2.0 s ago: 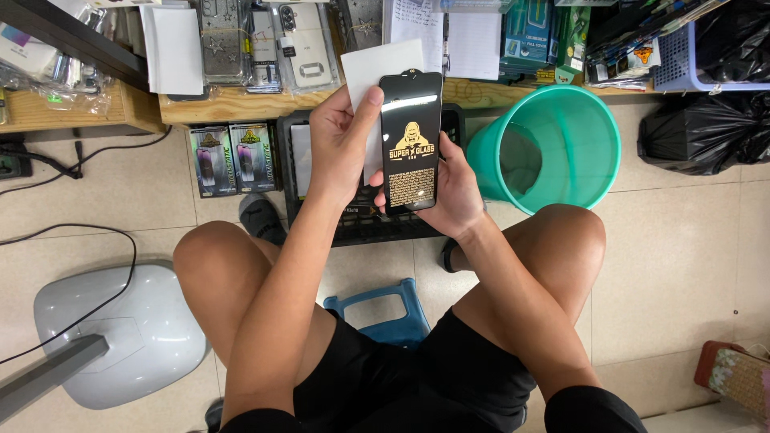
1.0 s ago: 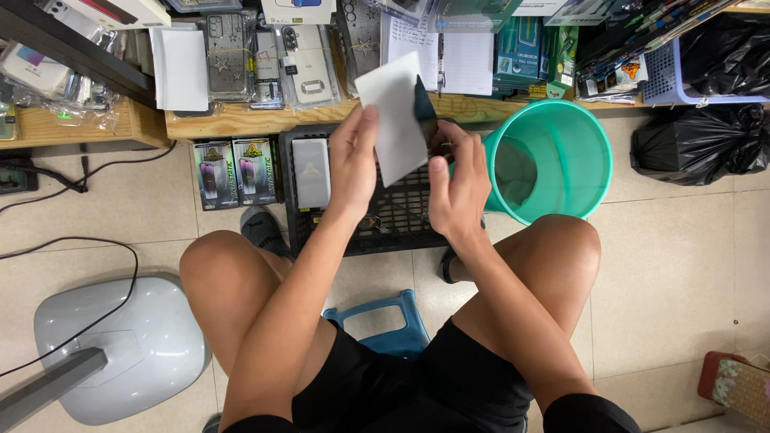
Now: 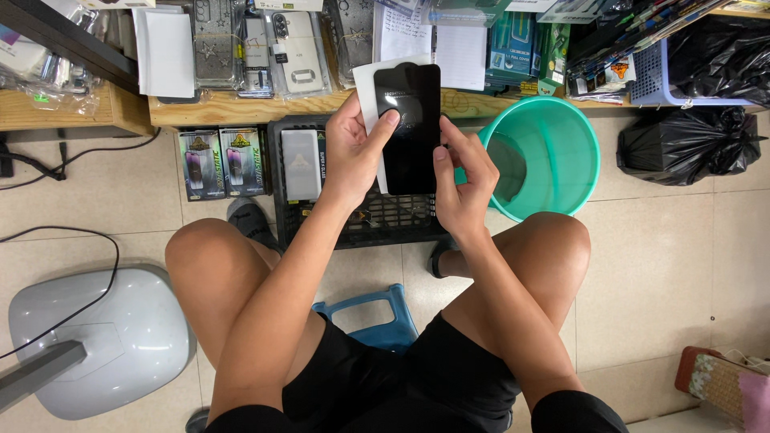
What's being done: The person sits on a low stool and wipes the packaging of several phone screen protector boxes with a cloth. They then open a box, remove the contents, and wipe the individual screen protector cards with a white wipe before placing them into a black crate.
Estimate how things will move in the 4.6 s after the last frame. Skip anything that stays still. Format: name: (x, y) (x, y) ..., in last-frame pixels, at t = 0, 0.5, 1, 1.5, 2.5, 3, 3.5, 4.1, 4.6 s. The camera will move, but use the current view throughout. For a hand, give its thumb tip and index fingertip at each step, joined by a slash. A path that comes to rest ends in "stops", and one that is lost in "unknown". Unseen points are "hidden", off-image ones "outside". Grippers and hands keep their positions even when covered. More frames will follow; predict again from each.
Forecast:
black Super Glass screen protector: (409, 127) (410, 127) (475, 98) (521, 109) (492, 118) (513, 123) (498, 117) (499, 143) (446, 158)
white translucent sleeve: (368, 102) (369, 105) (390, 151) (428, 177) (426, 199) (432, 214) (440, 202) (439, 206) (428, 197)
left hand: (399, 111)/(395, 104) (400, 118)/(393, 113) (395, 121)/(397, 134) (437, 175)/(421, 188) (444, 189)/(418, 196) (450, 198)/(428, 217) (452, 189)/(426, 210) (453, 189)/(434, 207) (441, 171)/(432, 191)
right hand: (445, 150)/(444, 121) (439, 147)/(445, 121) (461, 134)/(471, 106) (560, 118)/(489, 99) (531, 119)/(466, 102) (541, 152)/(472, 117) (549, 137)/(479, 101) (584, 138)/(520, 115) (473, 148)/(481, 137)

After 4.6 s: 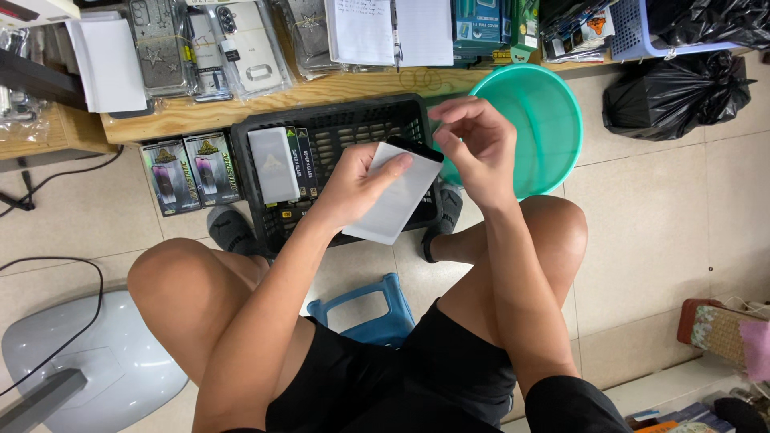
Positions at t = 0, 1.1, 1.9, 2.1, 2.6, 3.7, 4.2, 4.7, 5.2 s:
white translucent sleeve: (393, 195) (362, 154) (381, 196) (373, 168) (373, 161) stops
white translucent sleeve: (273, 165) (273, 165) (273, 165) (273, 165) (270, 166) (323, 93) (335, 139) (342, 138) (377, 139)
left hand: (407, 163)/(401, 185) (344, 143)/(353, 128) (302, 148)/(320, 157) (317, 156)/(329, 164) (409, 206)/(413, 201) (364, 141)/(332, 105) (344, 104)/(302, 68) (361, 102)/(308, 73) (387, 164)/(374, 94)
right hand: (438, 136)/(445, 123) (392, 146)/(393, 151) (392, 189)/(391, 183) (391, 164)/(396, 156) (282, 177)/(298, 180) (362, 141)/(362, 135) (359, 211)/(356, 171) (369, 185)/(366, 167) (402, 120)/(397, 125)

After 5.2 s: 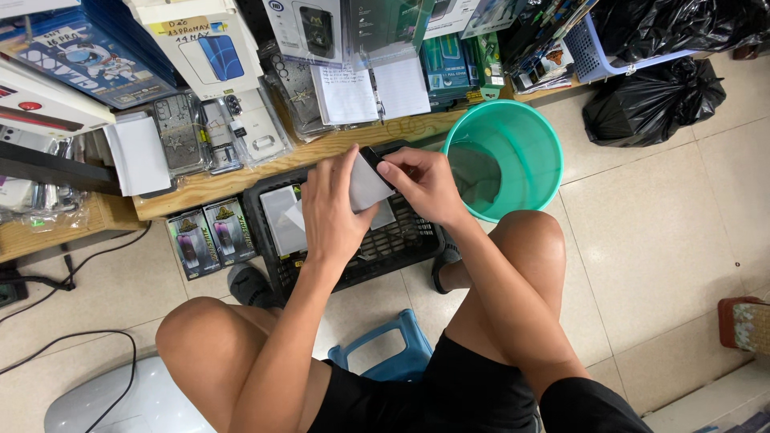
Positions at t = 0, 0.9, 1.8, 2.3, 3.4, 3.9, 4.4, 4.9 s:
black Super Glass screen protector: (374, 161) (465, 112) (404, 155) (360, 182) (374, 160) (357, 153) (364, 166) (361, 170)
white translucent sleeve: (366, 184) (330, 222) (339, 153) (274, 135) (258, 179) (282, 162) (265, 172) (234, 187)
left hand: (376, 205)/(355, 147) (389, 215)/(343, 163) (334, 164)/(332, 153) (330, 164)/(320, 142) (304, 149)/(310, 142) (340, 165)/(348, 154) (344, 161)/(350, 159) (342, 156)/(346, 164)
right hand: (382, 165)/(378, 170) (505, 110)/(457, 82) (440, 146)/(381, 154) (388, 162)/(343, 179) (406, 157)/(356, 173) (351, 191)/(369, 149) (387, 182)/(394, 146) (385, 186)/(393, 149)

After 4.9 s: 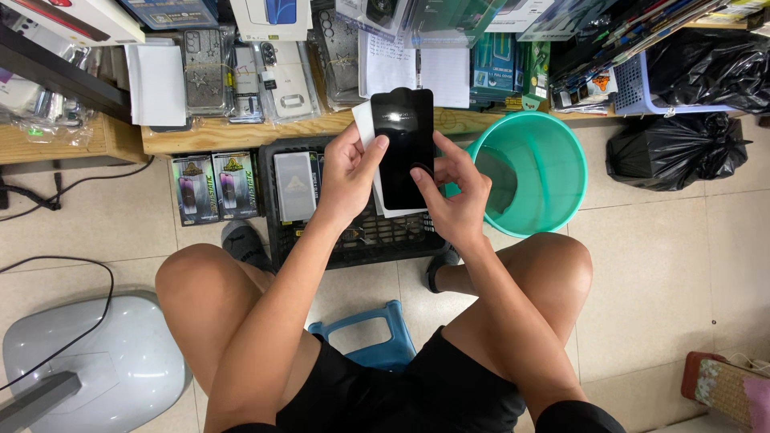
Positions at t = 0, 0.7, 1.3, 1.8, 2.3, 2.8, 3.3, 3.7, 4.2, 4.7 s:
black Super Glass screen protector: (404, 149) (417, 137) (512, 125) (501, 126) (488, 133) (466, 143) (449, 160) hidden hidden hidden
white translucent sleeve: (366, 130) (378, 171) (402, 203) (409, 215) (412, 218) (411, 217) (411, 213) (400, 208) (389, 157) (364, 154)
left hand: (391, 130)/(394, 140) (388, 139)/(382, 163) (414, 190)/(395, 200) (425, 200)/(413, 209) (424, 208)/(415, 215) (428, 199)/(414, 216) (431, 196)/(399, 208) (414, 182)/(416, 191) (389, 146)/(407, 128) (392, 160)/(390, 142)
right hand: (420, 172)/(440, 135) (398, 174)/(438, 122) (563, 132)/(495, 109) (552, 129)/(472, 116) (537, 132)/(456, 123) (519, 154)/(475, 104) (526, 135)/(477, 120) (467, 160)/(417, 171) (361, 197)/(407, 131) (376, 181)/(387, 157)

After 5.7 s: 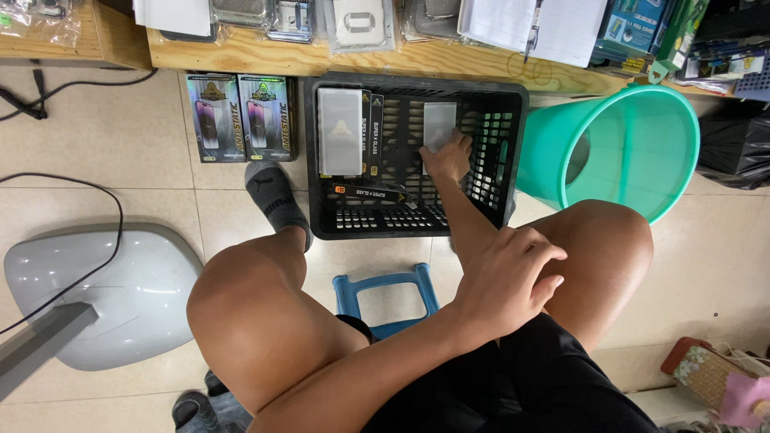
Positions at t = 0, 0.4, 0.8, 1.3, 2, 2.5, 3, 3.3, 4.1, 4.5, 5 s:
black Super Glass screen protector: hidden hidden hidden hidden hidden hidden hidden hidden (594, 165) (626, 167) outside
white translucent sleeve: (340, 131) (340, 131) (340, 131) (340, 131) (340, 131) (346, 127) (494, 117) (487, 152) (534, 169) (535, 188) (516, 194)
left hand: (557, 278)/(562, 258) (568, 276)/(571, 260) (565, 281)/(568, 264) (567, 279)/(572, 259) (580, 280)/(586, 258) (560, 275)/(567, 259) (557, 194)/(493, 124) (571, 168)/(462, 99) (534, 205)/(562, 132) (559, 240)/(559, 148) (563, 251)/(527, 133)
right hand: (422, 148)/(459, 132) (422, 142)/(461, 125) (418, 136)/(462, 123) (418, 140)/(460, 120) (366, 138)/(372, 140) (355, 140)/(362, 140) (521, 149)/(520, 140) (494, 237)/(512, 196) (620, 169)/(609, 162) (711, 190)/(668, 138) outside

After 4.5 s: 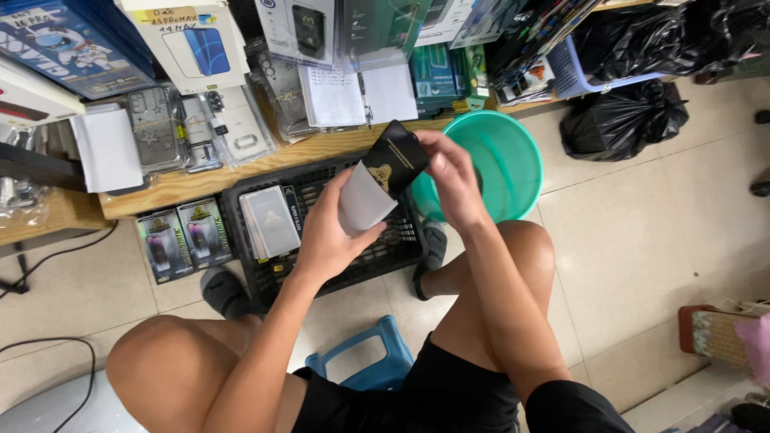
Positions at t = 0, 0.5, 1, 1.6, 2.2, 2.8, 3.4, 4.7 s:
black Super Glass screen protector: (391, 165) (469, 130) (385, 180) (375, 187) (371, 189) (363, 191) (364, 148) (352, 175)
white translucent sleeve: (365, 202) (357, 212) (335, 149) (338, 153) (331, 153) (326, 155) (331, 162) (318, 160)
left hand: (383, 229)/(352, 169) (386, 235)/(339, 169) (345, 173)/(352, 151) (344, 178)/(350, 163) (339, 179)/(346, 165) (335, 178)/(342, 161) (318, 168)/(309, 138) (323, 174)/(331, 160)
right hand: (437, 158)/(412, 139) (517, 126)/(460, 95) (417, 154)/(363, 171) (383, 165)/(369, 170) (403, 154)/(353, 167) (389, 167)/(345, 181) (373, 179)/(376, 152) (376, 180)/(379, 153)

